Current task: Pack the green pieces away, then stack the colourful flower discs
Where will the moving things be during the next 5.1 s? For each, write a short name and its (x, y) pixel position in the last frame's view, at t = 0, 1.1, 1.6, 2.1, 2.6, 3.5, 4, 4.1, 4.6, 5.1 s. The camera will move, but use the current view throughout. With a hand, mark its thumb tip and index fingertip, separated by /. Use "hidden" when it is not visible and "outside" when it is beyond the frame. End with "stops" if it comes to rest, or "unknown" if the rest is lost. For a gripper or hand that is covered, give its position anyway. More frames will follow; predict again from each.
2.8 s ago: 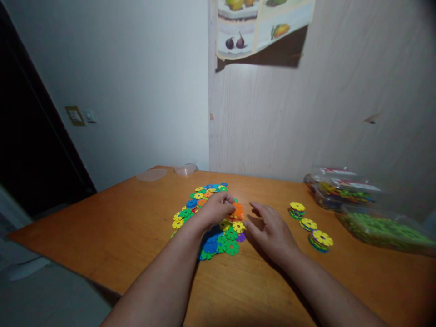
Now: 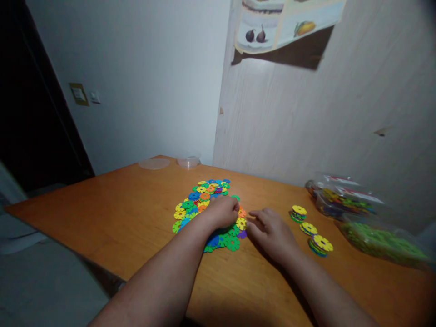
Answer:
yellow flower disc: (240, 223) (251, 215) (271, 206) (272, 214) (271, 213) hidden hidden hidden hidden hidden
yellow flower disc: hidden hidden hidden hidden hidden (238, 211) (246, 216) (248, 218) (273, 212) (272, 213)
left hand: (234, 212)/(237, 214) (245, 214)/(248, 215) (245, 202)/(243, 198) (240, 211)/(233, 206) (237, 213)/(234, 208) (236, 204)/(235, 210) (245, 209)/(246, 206) (248, 211)/(248, 208) (252, 224)/(248, 216) (253, 229)/(248, 224)
right hand: (251, 222)/(251, 216) (257, 211)/(253, 216) (265, 211)/(271, 206) (266, 215)/(275, 211) (266, 213)/(273, 209) (255, 217)/(254, 213) (245, 226)/(245, 211) (245, 225)/(245, 212) (269, 213)/(273, 210) (256, 225)/(253, 221)

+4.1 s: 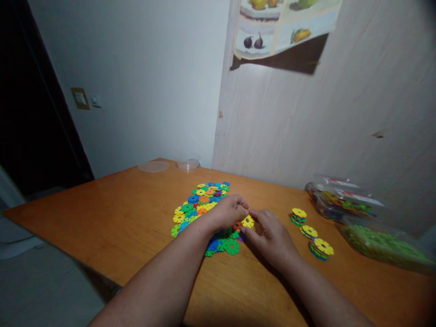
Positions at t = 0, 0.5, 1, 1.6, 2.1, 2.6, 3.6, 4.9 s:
yellow flower disc: (248, 222) (273, 215) (272, 216) (272, 216) hidden hidden hidden hidden
small yellow flower disc: hidden (252, 232) (249, 228) (251, 229) (270, 211) (271, 215) (274, 212) (270, 203)
left hand: (248, 214)/(248, 211) (252, 227)/(248, 219) (253, 232)/(248, 228) (247, 230)/(249, 225) (248, 209)/(246, 203) (234, 211)/(233, 210) (226, 201)/(227, 200) (216, 187)/(217, 190)
right hand: (245, 228)/(245, 215) (270, 216)/(274, 213) (256, 228)/(253, 224) (255, 235)/(256, 231) (268, 219)/(270, 211) (271, 215)/(278, 208) (268, 216)/(278, 207) (196, 253)/(196, 227)

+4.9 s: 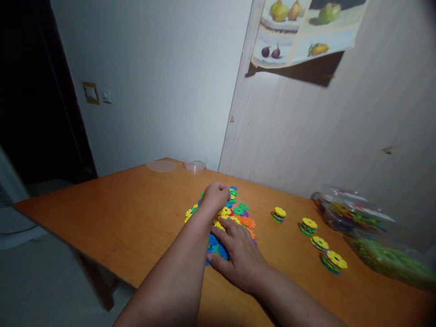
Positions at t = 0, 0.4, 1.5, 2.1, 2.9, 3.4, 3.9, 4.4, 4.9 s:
orange flower disc: (250, 233) (267, 233) (278, 238) (278, 238) (279, 239) (279, 239) (279, 239) hidden hidden
blue flower disc: hidden hidden (261, 235) (264, 235) (268, 239) (269, 241) (282, 236) (278, 238) (282, 242)
green flower disc: hidden hidden (272, 247) (272, 247) (272, 247) (272, 247) (272, 247) (271, 244) (274, 234)
left hand: (227, 191)/(227, 193) (239, 210)/(242, 212) (258, 237)/(258, 233) (258, 237)/(261, 232) (257, 233)/(263, 230) (262, 239)/(268, 235) (259, 234)/(263, 231) (266, 246)/(264, 239) (270, 235)/(268, 225)
right hand: (209, 258)/(209, 231) (260, 234)/(254, 226) (281, 236)/(282, 239) (265, 239)/(261, 238) (273, 241)/(270, 235) (270, 247)/(269, 245) (281, 240)/(285, 245) (278, 243)/(275, 240) (271, 243)/(267, 230)

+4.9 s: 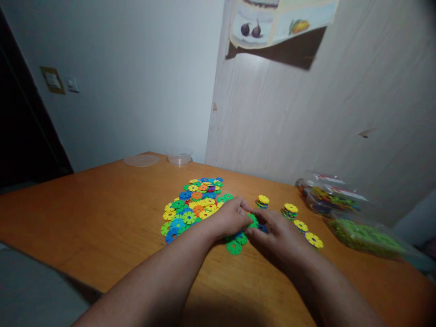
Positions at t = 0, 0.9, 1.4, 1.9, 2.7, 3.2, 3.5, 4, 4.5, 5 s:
green flower disc: (253, 222) (260, 229) hidden hidden hidden hidden hidden hidden hidden hidden
blue flower disc: hidden (236, 231) (252, 218) (255, 221) (261, 228) (261, 228) hidden hidden hidden hidden
green flower disc: (242, 239) (242, 239) (242, 239) (242, 236) (249, 222) (267, 221) (260, 224) hidden hidden hidden
blue flower disc: hidden hidden hidden hidden (238, 234) (238, 234) (238, 234) (240, 230) (262, 224) (262, 226)
left hand: (251, 223)/(250, 214) (230, 218)/(233, 220) (232, 219)/(234, 220) (243, 245)/(240, 235) (245, 224)/(247, 214) (239, 213)/(240, 210) (233, 221)/(235, 221) (230, 214)/(231, 216) (235, 223)/(226, 219) (233, 217)/(231, 215)

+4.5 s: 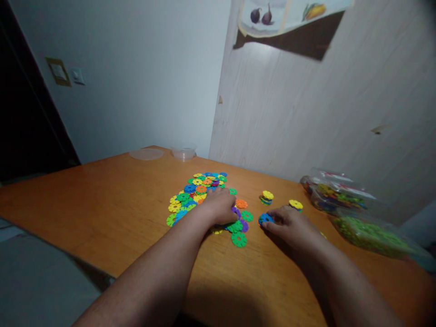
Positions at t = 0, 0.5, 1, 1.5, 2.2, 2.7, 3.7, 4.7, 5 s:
purple flower disc: (236, 213) (238, 211) (246, 211) (271, 212) (265, 221) hidden hidden hidden hidden
green flower disc: (236, 226) (236, 226) (236, 226) (236, 226) (236, 226) (236, 223) hidden hidden (269, 219)
left hand: (239, 217)/(230, 213) (236, 211)/(234, 209) (242, 206)/(240, 211) (243, 198)/(244, 200) (237, 196)/(236, 199) (235, 199)/(234, 203) (220, 219)/(223, 212) (221, 211)/(220, 212) (221, 222)/(224, 215)
right hand: (264, 224)/(268, 226) (262, 227)/(267, 226) (256, 222)/(258, 204) (267, 216)/(268, 209) (261, 225)/(265, 221) (238, 230)/(240, 226) unknown

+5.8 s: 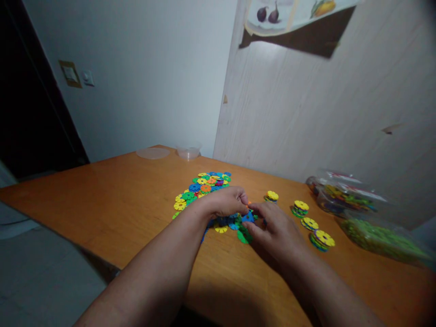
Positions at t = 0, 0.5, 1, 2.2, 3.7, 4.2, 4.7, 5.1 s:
blue flower disc: (249, 216) (275, 216) hidden hidden hidden hidden hidden hidden
green flower disc: (237, 224) (237, 224) (241, 222) (270, 221) (273, 218) (273, 218) hidden hidden
green flower disc: (244, 235) (244, 235) (244, 235) (244, 235) (244, 235) (248, 237) (259, 218) (273, 209)
left hand: (246, 214)/(245, 208) (246, 201)/(245, 199) (241, 211)/(240, 215) (241, 222)/(243, 221) (270, 204)/(266, 212) (250, 203)/(252, 201) (256, 209)/(257, 210) (257, 207)/(256, 203)
right hand: (247, 224)/(246, 209) (273, 220)/(273, 216) (246, 226)/(249, 223) (266, 227)/(270, 213) (284, 211)/(281, 213) (247, 240)/(254, 237) (259, 216)/(263, 218) (270, 215)/(268, 206)

